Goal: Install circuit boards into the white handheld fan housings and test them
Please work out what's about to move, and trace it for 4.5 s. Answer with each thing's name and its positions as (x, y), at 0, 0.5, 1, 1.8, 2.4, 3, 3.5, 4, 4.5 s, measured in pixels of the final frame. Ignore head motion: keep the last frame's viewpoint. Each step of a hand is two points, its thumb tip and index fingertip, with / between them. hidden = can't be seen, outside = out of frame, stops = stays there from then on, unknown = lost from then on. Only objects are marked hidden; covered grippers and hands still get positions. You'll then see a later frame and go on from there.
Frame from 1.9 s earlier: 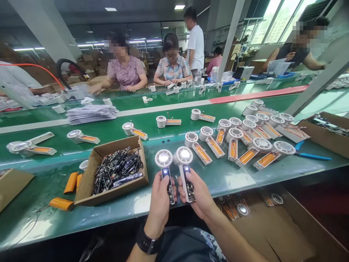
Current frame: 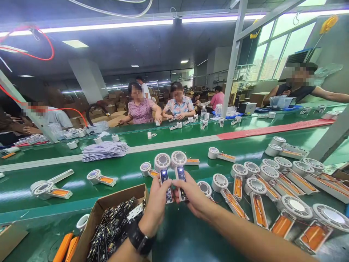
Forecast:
white fan with circuit board: (164, 175) (162, 149) (169, 161) stops
white fan with circuit board: (180, 173) (169, 149) (177, 160) stops
white fan housing with orange battery: (150, 172) (150, 172) (159, 172) (171, 259) outside stops
white fan housing with orange battery: (190, 162) (190, 162) (191, 177) (191, 210) (208, 236) stops
left hand: (173, 175)/(170, 176) (168, 141)/(168, 140) (163, 153)/(161, 151) (169, 241)/(174, 225) outside/(174, 245) outside/(196, 248) outside/(191, 253) unknown
right hand: (170, 175)/(173, 178) (162, 148)/(164, 147) unknown

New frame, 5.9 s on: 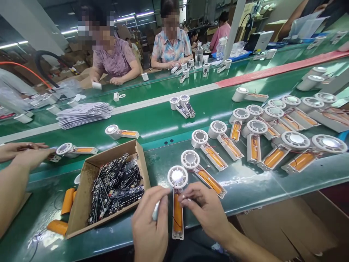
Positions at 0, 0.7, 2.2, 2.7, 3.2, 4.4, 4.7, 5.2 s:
black circuit board: hidden hidden hidden hidden (118, 176) (167, 226) (167, 226) (169, 231)
left hand: (169, 197)/(175, 193) (167, 200)/(174, 203) (133, 203)/(140, 199) (99, 166)/(100, 163) (103, 187)/(112, 179) (168, 209)/(167, 198) (168, 208)/(169, 197) (173, 215)/(172, 203)
right hand: (182, 199)/(181, 199) (182, 200)/(179, 200) (175, 203)/(170, 208) (172, 209)/(170, 209) unknown

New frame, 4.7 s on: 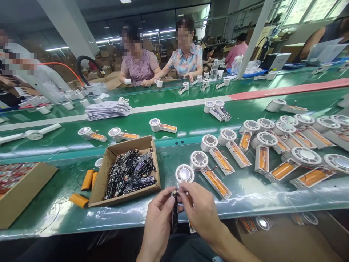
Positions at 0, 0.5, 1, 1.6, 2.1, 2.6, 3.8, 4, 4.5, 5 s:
left hand: (177, 195)/(177, 188) (180, 202)/(180, 193) (180, 198)/(182, 194) (180, 196)/(182, 191) (177, 196)/(179, 192) (179, 197)/(180, 192) (177, 191)/(177, 189) (177, 191)/(177, 188) (179, 193)/(178, 190) (182, 196)/(181, 193)
right hand: (184, 190)/(177, 191) (185, 190)/(179, 197) (189, 193)/(178, 187) (186, 193)/(175, 195) (186, 193)/(175, 184) (186, 194)/(175, 184) (197, 200)/(190, 207) (198, 201)/(190, 205) (197, 193)/(191, 196) (182, 192)/(170, 195)

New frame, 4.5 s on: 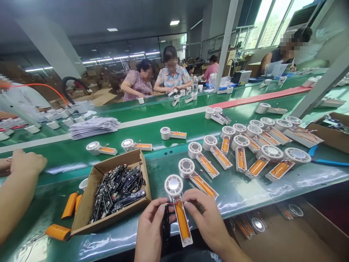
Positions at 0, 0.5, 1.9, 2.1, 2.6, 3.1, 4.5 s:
white fan housing with orange battery: (178, 207) (178, 207) (178, 207) (178, 207) (178, 207) (177, 203) (175, 193)
black circuit board: (166, 226) (166, 221) (167, 226) (169, 226) (169, 224) (194, 225) (187, 203)
left hand: (168, 202)/(169, 200) (171, 205)/(171, 203) (168, 209)/(169, 206) (170, 209)/(171, 206) (173, 210)/(171, 204) (178, 205)/(161, 184) (174, 198)/(163, 176)
right hand: (185, 200)/(180, 205) (171, 201)/(160, 207) (175, 204)/(162, 191) (176, 205)/(164, 188) (176, 214)/(168, 206) (184, 204)/(182, 203) (177, 200)/(175, 197)

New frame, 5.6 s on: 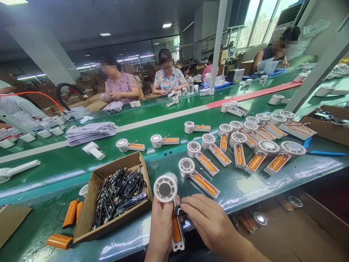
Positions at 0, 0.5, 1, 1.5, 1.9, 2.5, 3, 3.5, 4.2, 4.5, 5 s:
white fan housing with orange battery: (171, 207) (172, 206) (168, 194) (169, 196) (171, 196) (169, 186) (170, 187) (171, 183) (163, 179) (153, 167) (153, 167)
white fan housing with orange battery: (197, 178) (197, 178) (197, 178) (197, 178) (197, 178) (197, 178) (197, 178) (197, 178) (196, 178) (196, 184) (191, 190)
black circuit board: (181, 211) (186, 210) (183, 207) (174, 208) (177, 208) (173, 197) (174, 197) (175, 193) (166, 185) (154, 173) (154, 173)
left hand: (177, 194)/(175, 197) (175, 194)/(174, 193) (172, 198)/(153, 181) (169, 194)/(156, 179) (170, 192)/(165, 181) (167, 187)/(172, 183) (168, 188)/(170, 183) (168, 191)/(169, 181) (167, 183)/(164, 174) (178, 200)/(173, 183) (182, 184)/(186, 181)
right hand: (190, 214)/(178, 209) (196, 213)/(182, 208) (185, 210)/(175, 200) (182, 214)/(168, 201) (179, 224)/(173, 197) (174, 216)/(171, 188) (175, 215)/(172, 187) (175, 209)/(171, 184) (207, 189)/(201, 176) (206, 201)/(198, 181) (192, 193)/(182, 187)

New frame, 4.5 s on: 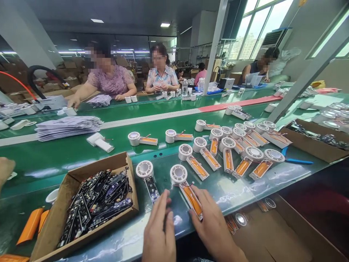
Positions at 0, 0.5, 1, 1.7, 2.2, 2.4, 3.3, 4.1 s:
white fan housing with orange battery: (186, 189) (180, 196) (183, 196) (183, 179) (188, 169) stops
white fan housing with orange battery: (178, 136) (178, 136) (178, 136) (178, 136) (184, 133) (177, 126) (174, 209) (172, 210)
left hand: (167, 207)/(162, 187) (172, 189)/(176, 185) (172, 194)/(173, 197) (179, 175)/(180, 175) (183, 180)/(185, 170) (155, 209)/(159, 200) (164, 200)/(163, 204) (165, 210)/(165, 212)
right hand: (196, 207)/(189, 186) (182, 199)/(172, 193) (186, 189)/(179, 193) (185, 172)/(178, 176) (179, 127)/(181, 124) (181, 133)/(176, 126) (178, 214)/(165, 214) (169, 211)/(165, 211)

